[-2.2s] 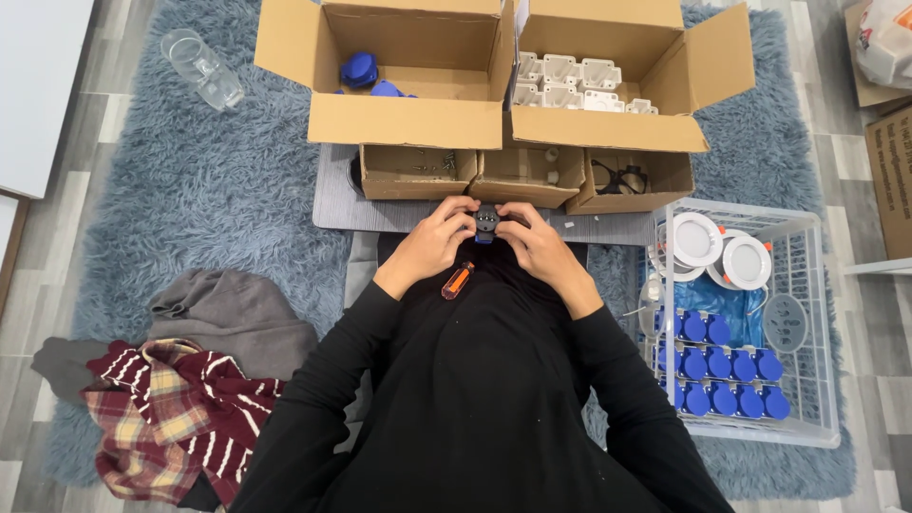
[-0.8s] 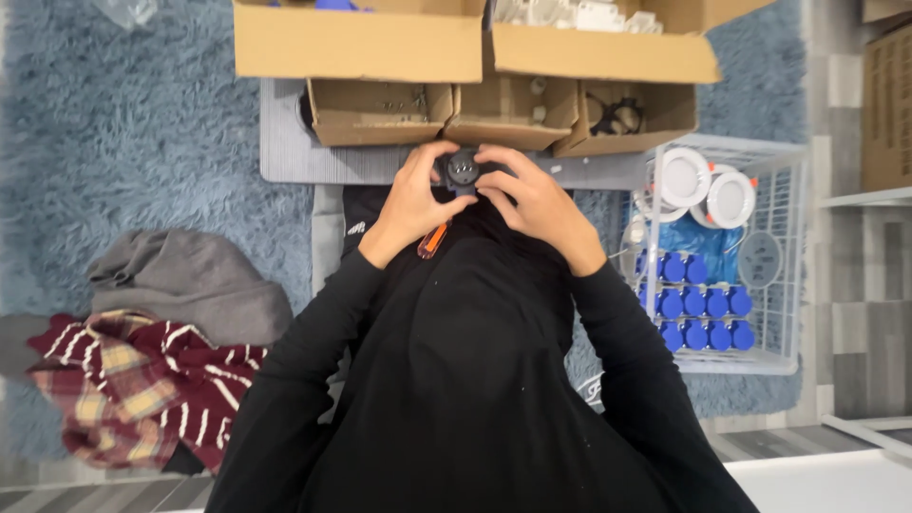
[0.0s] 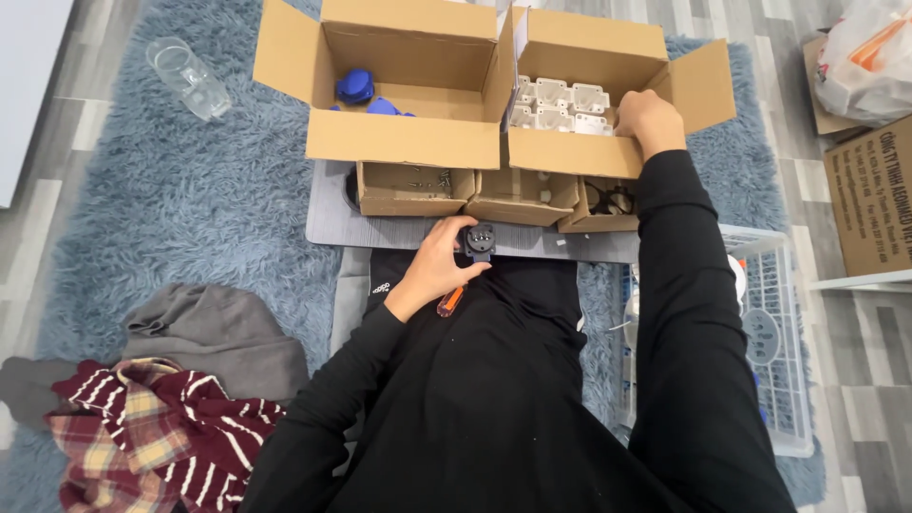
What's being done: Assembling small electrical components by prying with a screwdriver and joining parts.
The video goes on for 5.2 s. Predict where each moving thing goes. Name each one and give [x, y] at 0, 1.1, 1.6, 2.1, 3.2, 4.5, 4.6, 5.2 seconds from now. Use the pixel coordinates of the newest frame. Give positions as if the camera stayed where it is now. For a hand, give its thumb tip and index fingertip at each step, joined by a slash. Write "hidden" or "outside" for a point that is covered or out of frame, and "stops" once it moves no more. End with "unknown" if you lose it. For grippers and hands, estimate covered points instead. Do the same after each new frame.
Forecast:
blue capped socket with black insert: [479, 241] [460, 257] [475, 262] [480, 256] [452, 263] [465, 290] stops
white plastic socket housing: [613, 118] [544, 248] [505, 249] [500, 243] [476, 258] [489, 296] stops
left hand: [482, 266]/[476, 224] [474, 293]/[452, 228] [496, 290]/[475, 230] [502, 280]/[473, 224] [474, 269]/[470, 236] [475, 282]/[490, 273] stops
right hand: [627, 132]/[634, 123] [558, 271]/[549, 213] [499, 273]/[513, 234] [489, 267]/[504, 237] [521, 222]/[524, 197] [491, 183]/[501, 169] [498, 190]/[503, 171] [490, 189]/[509, 175]

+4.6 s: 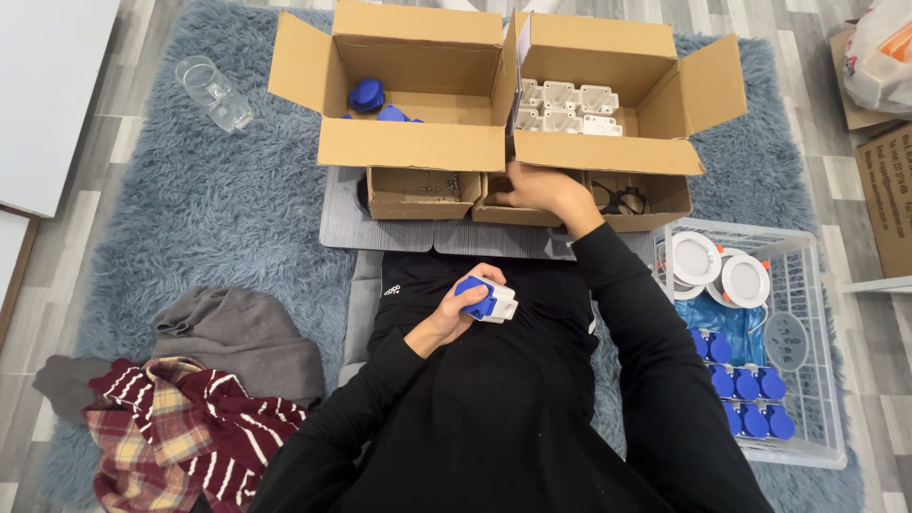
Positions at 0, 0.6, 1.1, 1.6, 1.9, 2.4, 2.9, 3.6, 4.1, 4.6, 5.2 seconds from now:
blue capped socket with black insert: [475, 298] [474, 296] [473, 295] [470, 293] [467, 287] [471, 295] [394, 285] [397, 276] [406, 259] [421, 263] [462, 278]
white plastic socket housing: [499, 304] [500, 304] [499, 302] [496, 298] [493, 295] [496, 301] [416, 293] [417, 283] [427, 268] [447, 270] [484, 281]
small white plastic plug: hidden hidden hidden hidden [520, 227] hidden hidden hidden hidden hidden [506, 277]
left hand: [484, 288]/[500, 281] [483, 286]/[501, 280] [482, 285]/[501, 280] [476, 281]/[498, 277] [471, 272]/[496, 272] [473, 277]/[494, 277] [387, 262]/[430, 279] [390, 257]/[431, 274] [400, 246]/[440, 267] [412, 243]/[452, 257] [458, 252]/[483, 262]
right hand: [506, 198]/[511, 181] [499, 198]/[518, 185] [495, 207]/[492, 197] [506, 194]/[495, 186] [526, 226]/[513, 218] [505, 277]/[498, 266] [510, 281]/[504, 273] [490, 250]/[497, 245] [468, 196]/[472, 196] [482, 265]/[483, 264] [501, 286]/[508, 272]

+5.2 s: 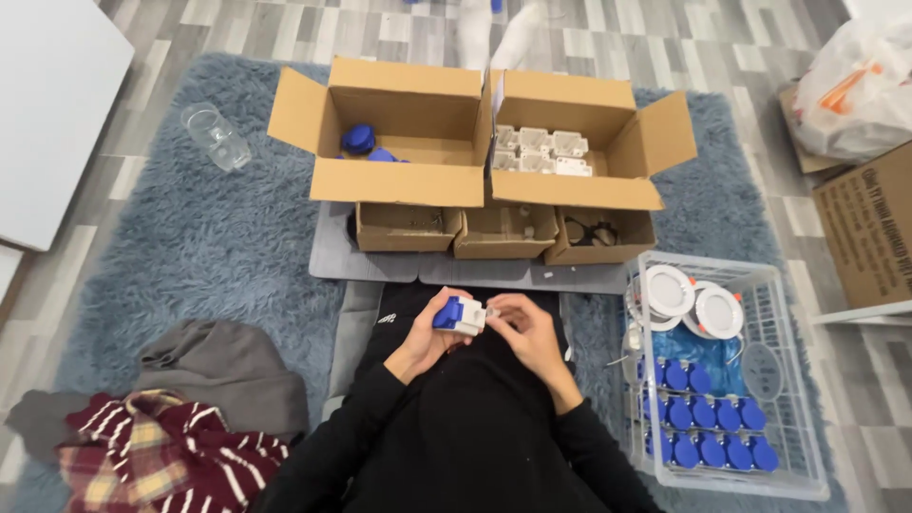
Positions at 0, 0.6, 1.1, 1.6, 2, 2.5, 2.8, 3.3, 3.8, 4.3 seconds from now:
blue capped socket with black insert: [449, 313] [459, 320] [458, 317] [486, 326] [494, 341] [468, 299] [474, 281] [469, 269] [476, 266] [476, 266]
white plastic socket housing: [470, 316] [476, 323] [476, 320] [486, 306] [494, 319] [489, 296] [455, 291] [461, 283] [468, 281] [468, 281]
orange-handled screwdriver: hidden hidden hidden hidden hidden hidden hidden hidden [515, 323] [544, 289]
left hand: [444, 288]/[470, 296] [457, 294]/[472, 298] [465, 298]/[473, 300] [509, 329]/[488, 295] [514, 349]/[503, 306] [494, 325]/[482, 275] [485, 300]/[477, 259] [487, 292]/[456, 247] [404, 472]/[434, 467] [449, 430]/[455, 428]
right hand: [488, 320]/[494, 306] [489, 327]/[485, 316] [490, 327]/[488, 320] [511, 299]/[499, 315] [506, 288]/[491, 325] [476, 351]/[465, 336] [475, 352]/[452, 347] [481, 337]/[464, 332] [511, 340]/[501, 317] [553, 308]/[561, 290]

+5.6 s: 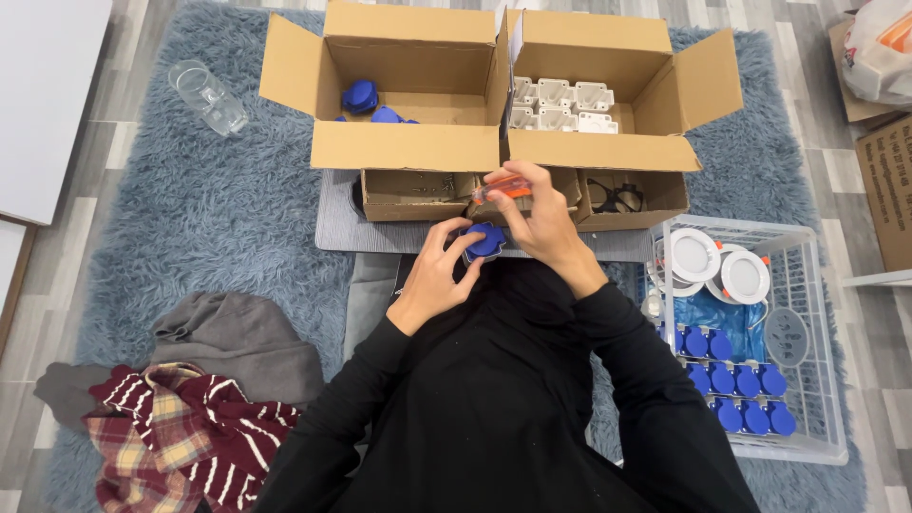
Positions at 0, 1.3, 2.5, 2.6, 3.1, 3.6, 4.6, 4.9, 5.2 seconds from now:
orange-handled screwdriver: [492, 191] [565, 174] [494, 191] [495, 192] [515, 184] [552, 176] [566, 186] [575, 190] [580, 193]
small metal screw: hidden hidden hidden hidden hidden [430, 186] [448, 205] [466, 231] [502, 240]
left hand: [481, 257]/[483, 233] [421, 176]/[433, 171] [417, 191]/[430, 181] [418, 191]/[429, 181] [419, 194]/[429, 178] [431, 189]/[433, 181] [439, 208]/[448, 203] [467, 233]/[472, 224] [491, 257]/[489, 225]
right hand: [494, 192]/[509, 162] [605, 166]/[626, 143] [495, 190]/[513, 172] [498, 191]/[515, 171] [523, 179]/[543, 155] [594, 165]/[615, 143] [584, 183]/[622, 136] [586, 185]/[640, 120] [598, 181]/[641, 122]

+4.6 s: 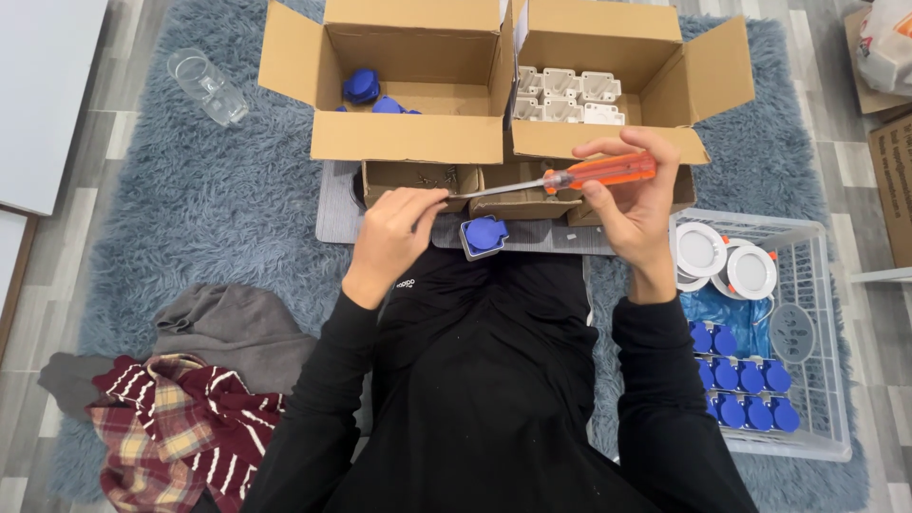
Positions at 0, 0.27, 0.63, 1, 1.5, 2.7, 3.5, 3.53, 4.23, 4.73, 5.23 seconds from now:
orange-handled screwdriver: [567, 178] [577, 183] [582, 186] [572, 189] [564, 188] [538, 194] [541, 196] [539, 196] [531, 201] [531, 192] [535, 195]
small metal screw: [447, 198] [466, 224] [502, 234] [503, 234] [503, 230] [497, 235] stops
left hand: [439, 201]/[448, 196] [467, 226]/[472, 216] [491, 250]/[489, 218] [493, 252]/[493, 224] [491, 252]/[491, 223] [502, 246]/[492, 225] stops
right hand: [586, 175]/[626, 127] [588, 177]/[645, 110] [601, 173]/[645, 112] [585, 180]/[622, 120] [571, 185]/[604, 129] [551, 197]/[538, 131] [551, 199]/[536, 135] [548, 200]/[535, 139] [536, 210]/[526, 147] [526, 199]/[525, 139] [503, 199]/[520, 143]

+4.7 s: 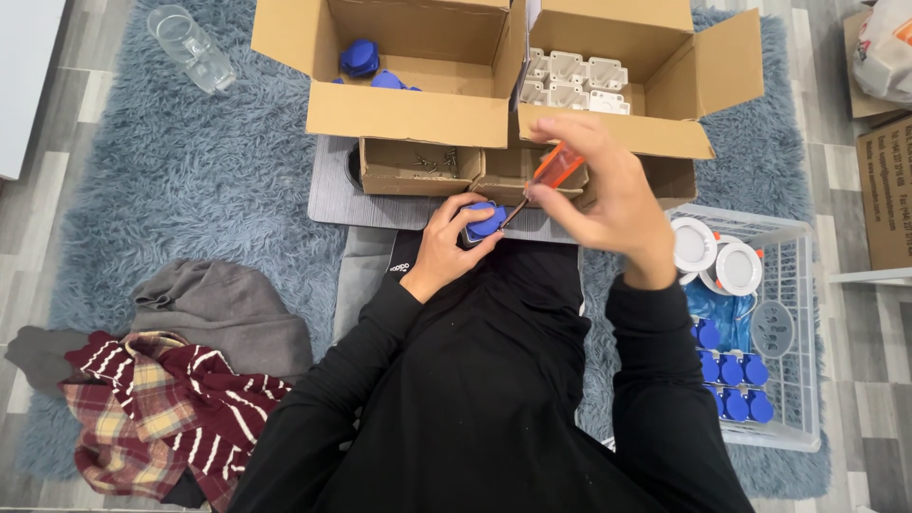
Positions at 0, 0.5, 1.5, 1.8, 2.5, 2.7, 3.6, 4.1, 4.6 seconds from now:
orange-handled screwdriver: [543, 180] [547, 182] [542, 185] [541, 188] [542, 196] [542, 186] [530, 195] [532, 194] [551, 194]
right hand: [536, 187]/[542, 123] [512, 185]/[535, 128] [534, 194]/[528, 130] [544, 196]/[536, 126] [546, 200]/[535, 137] [524, 189]/[530, 139] [523, 204]/[520, 153] [532, 205]/[530, 154] [546, 208]/[572, 147]

